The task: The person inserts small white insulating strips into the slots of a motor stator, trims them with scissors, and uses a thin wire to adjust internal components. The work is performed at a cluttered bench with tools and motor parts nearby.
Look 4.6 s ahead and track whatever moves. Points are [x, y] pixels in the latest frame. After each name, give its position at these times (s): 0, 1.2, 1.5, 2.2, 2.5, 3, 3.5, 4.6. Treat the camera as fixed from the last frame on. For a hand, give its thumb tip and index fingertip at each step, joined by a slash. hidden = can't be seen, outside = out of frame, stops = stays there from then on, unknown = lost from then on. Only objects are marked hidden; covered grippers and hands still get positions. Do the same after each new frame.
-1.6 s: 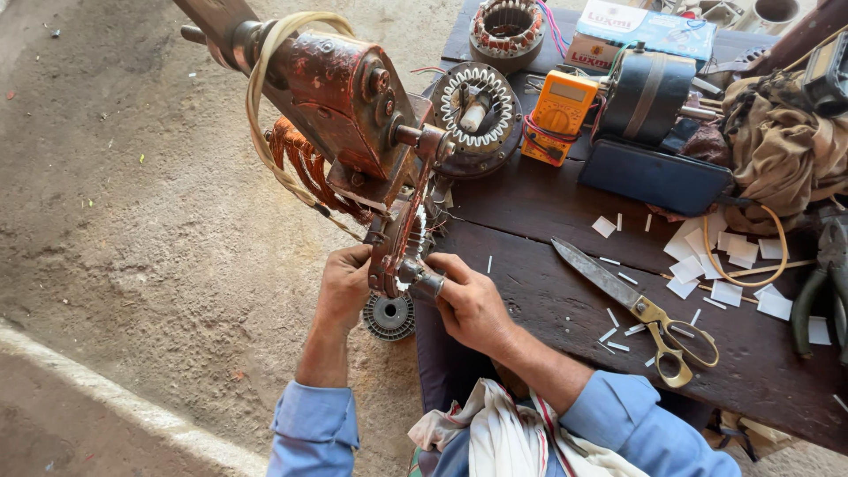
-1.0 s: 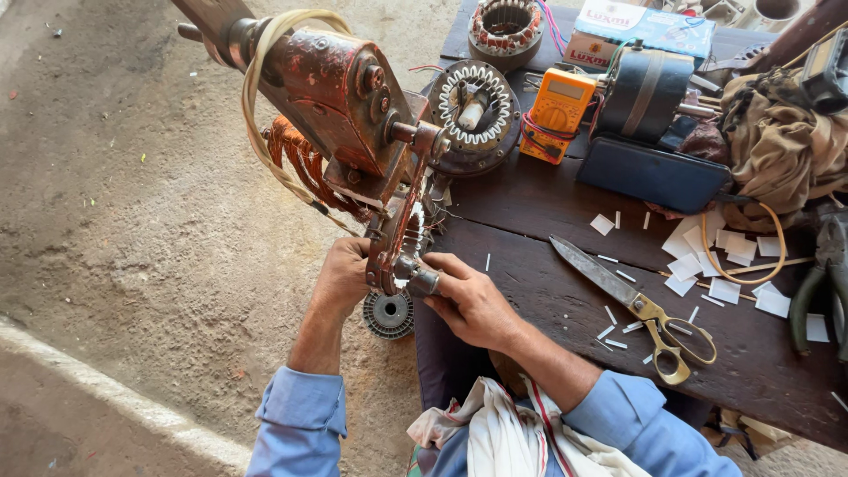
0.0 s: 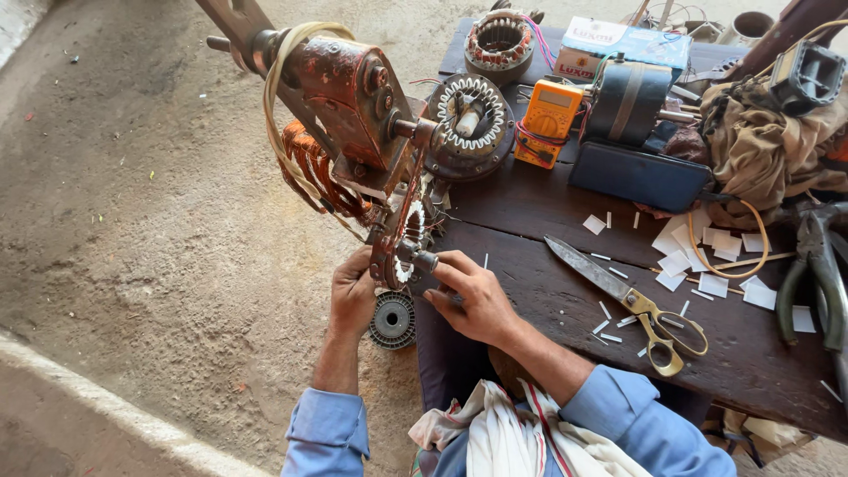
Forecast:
left hand: [383, 259]/[393, 258] [396, 388]/[398, 358] [400, 391]/[404, 362] [399, 396]/[402, 369] [408, 384]/[412, 362] [404, 390]/[406, 374] [427, 376]/[423, 351] [457, 297]/[460, 298]
right hand: [431, 294]/[422, 264] [408, 288]/[390, 236] [416, 326]/[384, 268] [419, 300]/[387, 266] [416, 277]/[398, 226] [469, 339]/[469, 315] [508, 424]/[505, 395] [467, 409]/[476, 367]

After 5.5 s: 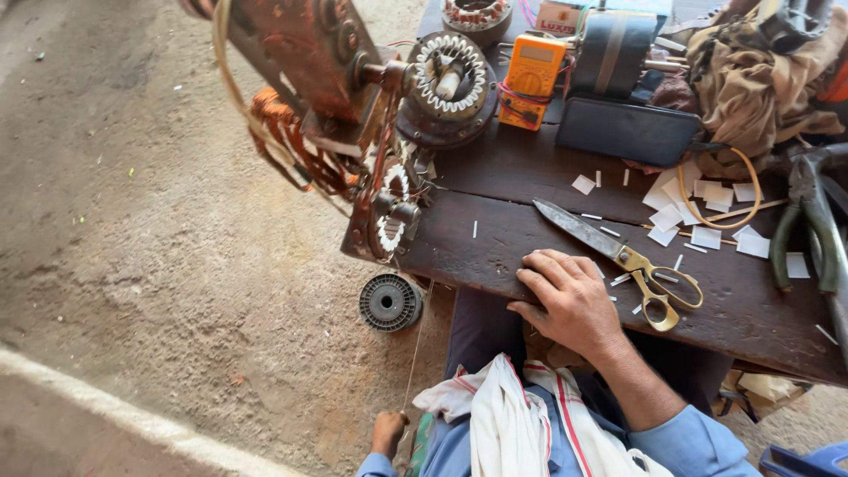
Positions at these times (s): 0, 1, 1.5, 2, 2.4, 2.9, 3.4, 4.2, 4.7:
thin white cord: [417, 342] [352, 362] [341, 391] [403, 320] [439, 254] [474, 235] [473, 231] [468, 257] [469, 243]
left hand: [412, 399]/[407, 414] [282, 419]/[293, 420] [284, 412]/[294, 415] [401, 317]/[400, 316] [375, 308]/[385, 308] [412, 299]/[416, 301] [381, 284]/[390, 287] [374, 200]/[376, 196] [352, 189]/[356, 186]
right hand: [515, 306]/[524, 274] [418, 275]/[408, 252] [405, 346]/[378, 338] [409, 334]/[391, 301] [465, 247]/[461, 220] [425, 306]/[411, 287] [440, 203]/[431, 193] [394, 195]/[366, 175] [420, 175]/[421, 164]

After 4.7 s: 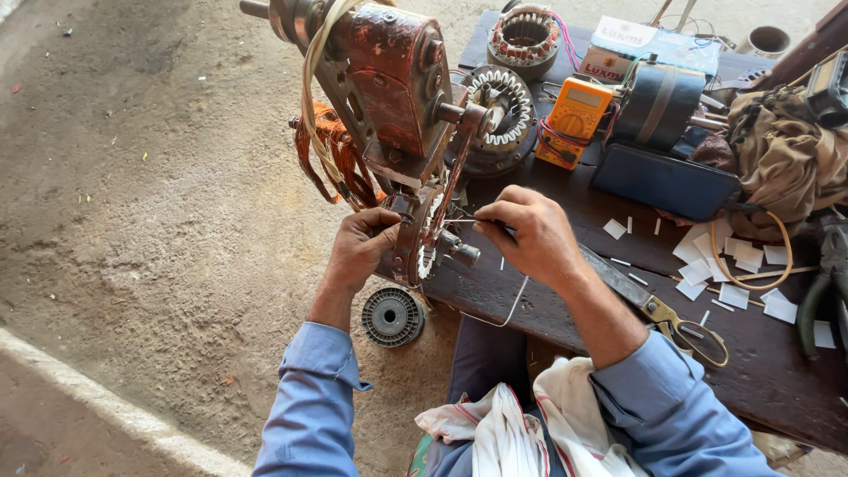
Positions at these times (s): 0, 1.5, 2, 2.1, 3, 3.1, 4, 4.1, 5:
thin white cord: [518, 297] [525, 262] [526, 263] [525, 264] [561, 268] [574, 268] [533, 323] [523, 315] [513, 297]
left hand: [400, 225]/[403, 221] [414, 225]/[420, 231] [400, 223]/[414, 229] [398, 224]/[412, 229] [416, 230]/[422, 233] [416, 229]/[421, 232] [402, 231]/[405, 225] [406, 237]/[412, 229] [393, 228]/[396, 226]
right hand: [477, 225]/[479, 215] [529, 266]/[533, 259] [532, 271]/[535, 261] [532, 270]/[536, 261] [578, 280]/[579, 268] [595, 282]/[595, 269] [482, 275]/[477, 263] [471, 260]/[460, 247] [471, 237]/[471, 227]

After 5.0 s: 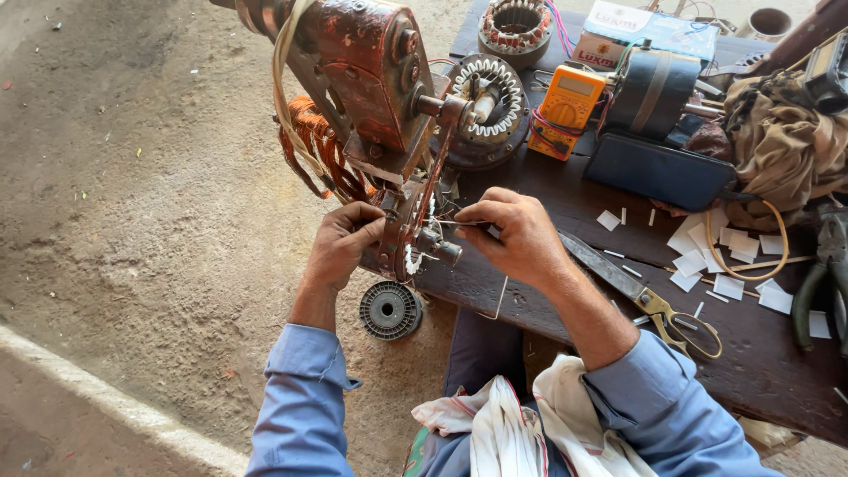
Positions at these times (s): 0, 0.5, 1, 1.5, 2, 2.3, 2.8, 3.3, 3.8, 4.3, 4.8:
thin white cord: [504, 289] [507, 291] [509, 288] [498, 235] [500, 253] [505, 257] [509, 253] [540, 268] [547, 311] [502, 323] [555, 249]
left hand: [383, 222]/[386, 219] [375, 205]/[378, 205] [381, 206]/[384, 206] [390, 212]/[400, 207] [388, 213]/[398, 209] [394, 214]/[401, 214] [401, 220]/[404, 214] [404, 220]/[405, 215] [404, 219]/[406, 213] [388, 213]/[398, 210] [394, 212]/[403, 210]
right hand: [459, 229]/[459, 219] [467, 228]/[468, 220] [474, 223]/[477, 214] [504, 243]/[508, 235] [507, 264]/[510, 254] [512, 267]/[515, 257] [513, 264]/[515, 251] [549, 287]/[550, 261] [581, 350]/[577, 336] [528, 337]/[525, 325] [572, 260]/[574, 252]

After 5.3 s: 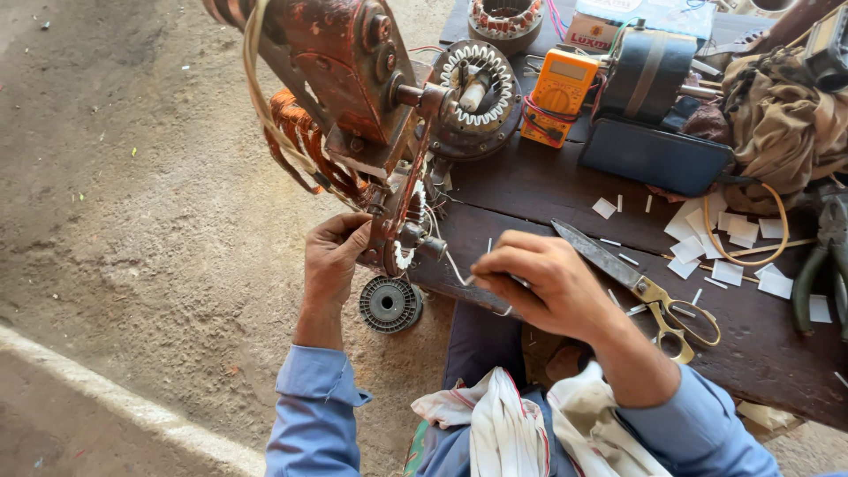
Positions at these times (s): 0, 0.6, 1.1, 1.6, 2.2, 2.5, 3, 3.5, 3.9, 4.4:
thin white cord: [464, 282] [481, 292] [481, 286] [478, 308] [479, 306] [480, 306] [480, 305] [479, 303] [476, 296] [476, 294]
left hand: [368, 225]/[371, 217] [402, 243]/[402, 238] [402, 226]/[406, 220] [392, 220]/[399, 212] [362, 202]/[365, 201] stops
right hand: [481, 283]/[480, 273] [420, 226]/[414, 212] [427, 220]/[426, 208] [426, 258]/[426, 248] [426, 254]/[429, 244] [424, 253]/[427, 242] [425, 254]/[427, 240] [436, 258]/[429, 236] [445, 254]/[430, 231] [448, 247]/[436, 231]

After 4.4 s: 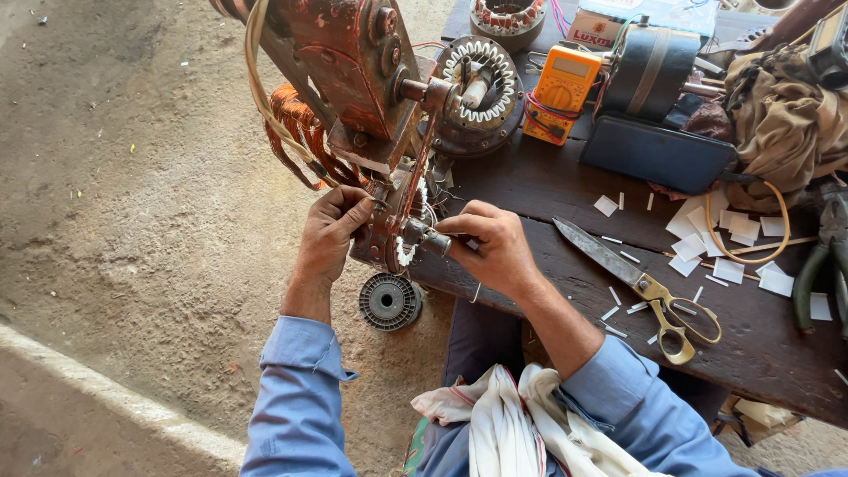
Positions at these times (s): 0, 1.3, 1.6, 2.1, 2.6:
thin white cord: [477, 290] [486, 209] [496, 213] [511, 215] [507, 222]
left hand: [368, 200]/[369, 202] [382, 192]/[382, 186] [383, 198]/[382, 188] [390, 196]/[384, 190] [386, 200]/[385, 195]
right hand: [449, 244]/[437, 227] [497, 217]/[499, 211] [508, 219]/[510, 213] [522, 223]/[525, 218] [520, 229]/[523, 224]

